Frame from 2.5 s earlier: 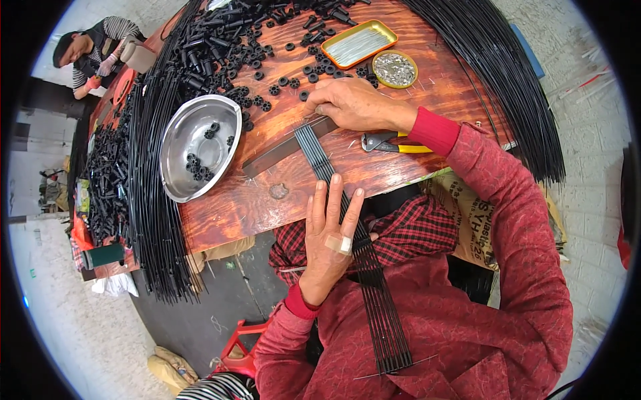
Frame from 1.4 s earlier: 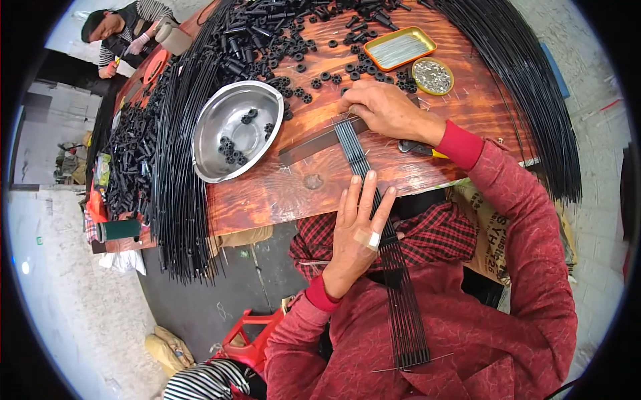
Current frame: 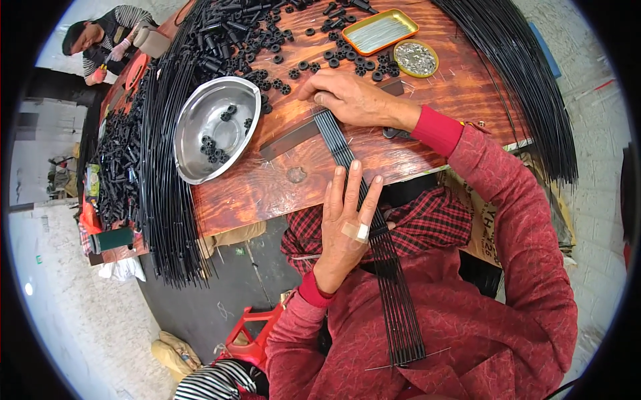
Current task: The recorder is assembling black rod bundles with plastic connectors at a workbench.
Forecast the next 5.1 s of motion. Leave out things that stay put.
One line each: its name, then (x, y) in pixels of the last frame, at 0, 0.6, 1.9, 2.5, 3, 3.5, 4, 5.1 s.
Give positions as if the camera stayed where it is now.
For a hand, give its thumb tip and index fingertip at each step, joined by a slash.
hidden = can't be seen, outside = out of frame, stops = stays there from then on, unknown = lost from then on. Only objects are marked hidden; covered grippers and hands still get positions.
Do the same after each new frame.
black rod bundle: (381, 240) hidden (381, 246) (380, 237) (382, 238) (384, 244) (380, 206) (407, 246)
thin metal wire: (408, 361) hidden (407, 351) (405, 341) (415, 339) (410, 333) (405, 196) hidden
right hand: (315, 97)/(303, 95) (346, 97)/(343, 90) (407, 254)/(374, 255) (344, 123)/(330, 95) (369, 148)/(338, 124) (398, 269)/(377, 268) (394, 247)/(389, 233) (460, 178)/(445, 165)

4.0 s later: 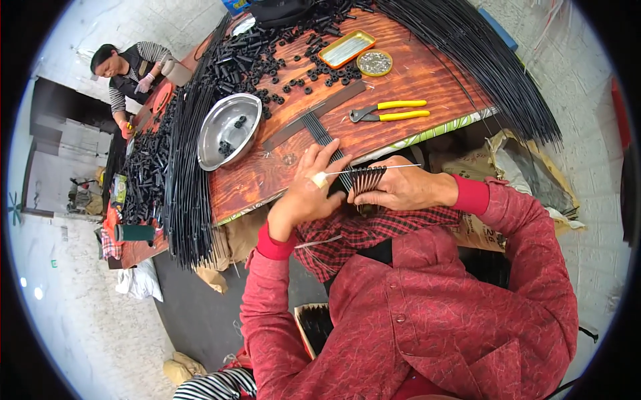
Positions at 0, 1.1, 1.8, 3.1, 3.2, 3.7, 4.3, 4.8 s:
black rod bundle: (351, 178) (363, 193) (342, 194) (375, 225) (379, 227) (383, 245) (344, 217) (244, 215)
thin metal wire: (371, 168) hidden (363, 244) (350, 287) (351, 289) (354, 290) (299, 232) (283, 218)
thin metal wire: hidden hidden (360, 241) (350, 281) (352, 283) (356, 286) (303, 228) (283, 212)
left hand: (338, 195)/(349, 156) (366, 253)/(377, 243) (339, 245)/(368, 224) (346, 278)/(353, 275) (347, 279)/(354, 276) (343, 284)/(351, 278) (339, 295)/(354, 280) (190, 242)/(197, 204)
right hand: (360, 205)/(358, 197) (346, 101)/(350, 106) (298, 86)/(301, 93) (369, 249)/(354, 228) (372, 254)/(362, 232) (377, 255)/(392, 249) (347, 220)/(367, 220) (254, 227)/(269, 218)

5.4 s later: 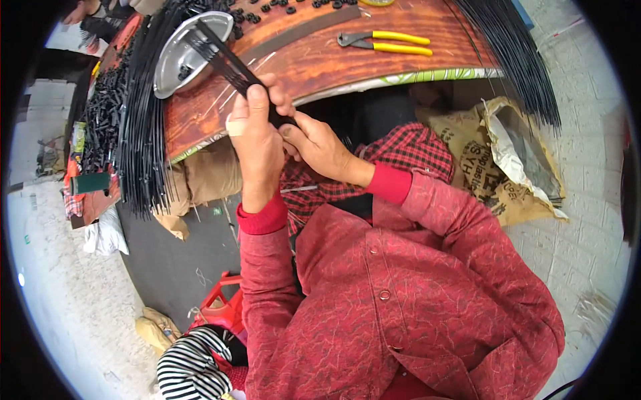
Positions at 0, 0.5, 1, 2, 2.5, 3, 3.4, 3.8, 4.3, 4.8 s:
black rod bundle: (280, 118) (297, 118) (297, 111) (313, 105) (315, 111) (312, 107) (310, 106) (311, 105) (314, 105) (318, 101)
thin metal wire: (222, 118) (257, 93) (255, 89) (266, 76) (264, 80) hidden hidden hidden hidden hidden
thin metal wire: (215, 109) (246, 89) hidden hidden hidden hidden hidden hidden hidden hidden
left hand: (255, 86)/(271, 80) (282, 84)/(295, 82) (284, 79)/(290, 74) (307, 69)/(314, 67) (318, 74)/(326, 70) (316, 75)/(321, 70) (309, 73)/(315, 64) (307, 73)/(315, 66) (316, 67)/(322, 69) (320, 72)/(325, 66)
right hand: (284, 130)/(276, 120) (299, 133)/(295, 134) (293, 114)/(292, 121) (330, 49)/(332, 40) (304, 52)/(306, 51) (307, 43)/(313, 53) (314, 42)/(320, 44) (314, 43)/(321, 43) (320, 48)/(330, 47) (315, 39)/(315, 31)

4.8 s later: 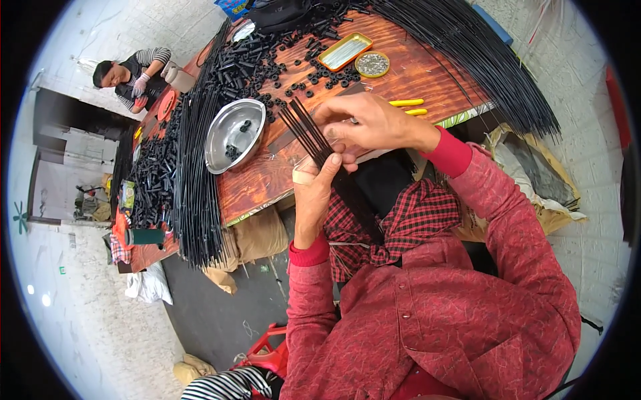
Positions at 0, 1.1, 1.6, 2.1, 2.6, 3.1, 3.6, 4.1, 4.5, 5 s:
black rod bundle: (340, 176) (344, 176) (350, 179) (388, 251) (384, 251) (378, 248) (383, 254) (386, 253) stops
thin metal wire: hidden hidden hidden (355, 166) (350, 172) (344, 172) (348, 173) (342, 174) stops
left hand: (337, 153)/(341, 146) (338, 156)/(347, 142) (321, 152)/(343, 138) (348, 168)/(362, 160) (349, 183)/(362, 168) (322, 182)/(326, 179) (322, 186)/(322, 179) (322, 184)/(324, 180) stops
right hand: (329, 130)/(328, 122) (304, 130)/(305, 132) (325, 146)/(314, 139) (462, 314)/(414, 310) (352, 194)/(344, 199) (345, 194)/(334, 201) (345, 196)/(331, 205) (346, 193)/(335, 194) (348, 191)/(336, 187) (343, 190)/(333, 190)

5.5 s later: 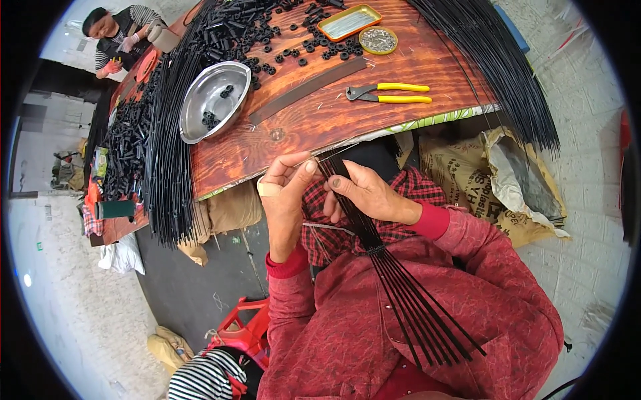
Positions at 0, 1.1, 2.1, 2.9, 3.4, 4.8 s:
black rod bundle: (375, 249) (378, 235) (383, 232) (382, 239) (383, 227) (389, 214)
thin metal wire: (337, 153) (344, 152) hidden (353, 151) (349, 152) hidden
left hand: (311, 163)/(308, 155) (293, 61)/(290, 52) (287, 113)/(289, 102) (287, 70)/(286, 65) (296, 34)/(300, 27) (304, 26)/(295, 27)
right hand: (332, 178)/(325, 184) (340, 170)/(341, 181) (351, 164)/(349, 176) (351, 169)/(352, 181) (355, 164)/(351, 176) (374, 154)/(368, 164)

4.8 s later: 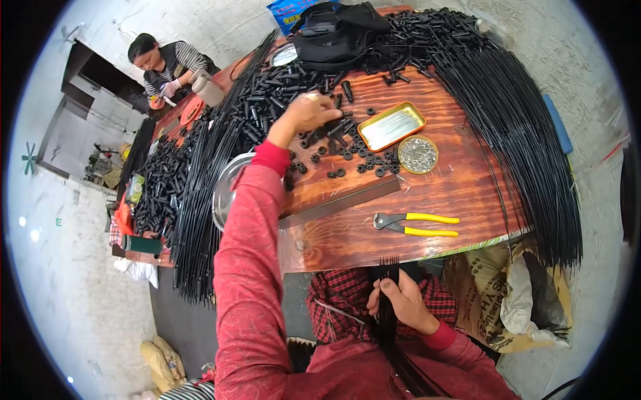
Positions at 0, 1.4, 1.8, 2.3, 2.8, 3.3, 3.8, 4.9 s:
black rod bundle: (387, 335) (383, 349) (385, 351) (385, 352) (385, 350) (388, 348) (387, 354) (374, 362)
thin metal wire: hidden (377, 279) (379, 284) (376, 286) (375, 287) (377, 284) (376, 292) (367, 284)
thin metal wire: hidden (375, 271) (377, 278) (374, 281) (373, 281) (377, 278) (375, 286) (360, 279)
black plastic tube connector: hidden hidden hidden hidden hidden (315, 144) (286, 138) hidden
left hand: (338, 115)/(329, 114) (305, 146)/(308, 134) (313, 153)/(326, 143) (331, 169)/(350, 159) (330, 166)/(338, 155) (309, 146)/(320, 135) (305, 135)/(309, 128) (308, 157)/(295, 146)
right hand: (385, 280)/(379, 284) (373, 296)/(367, 298) (374, 302)/(368, 304) (373, 305)/(367, 305) (372, 305)/(366, 303) (375, 302)/(369, 303) (375, 310)/(368, 306) (366, 303)/(361, 304)

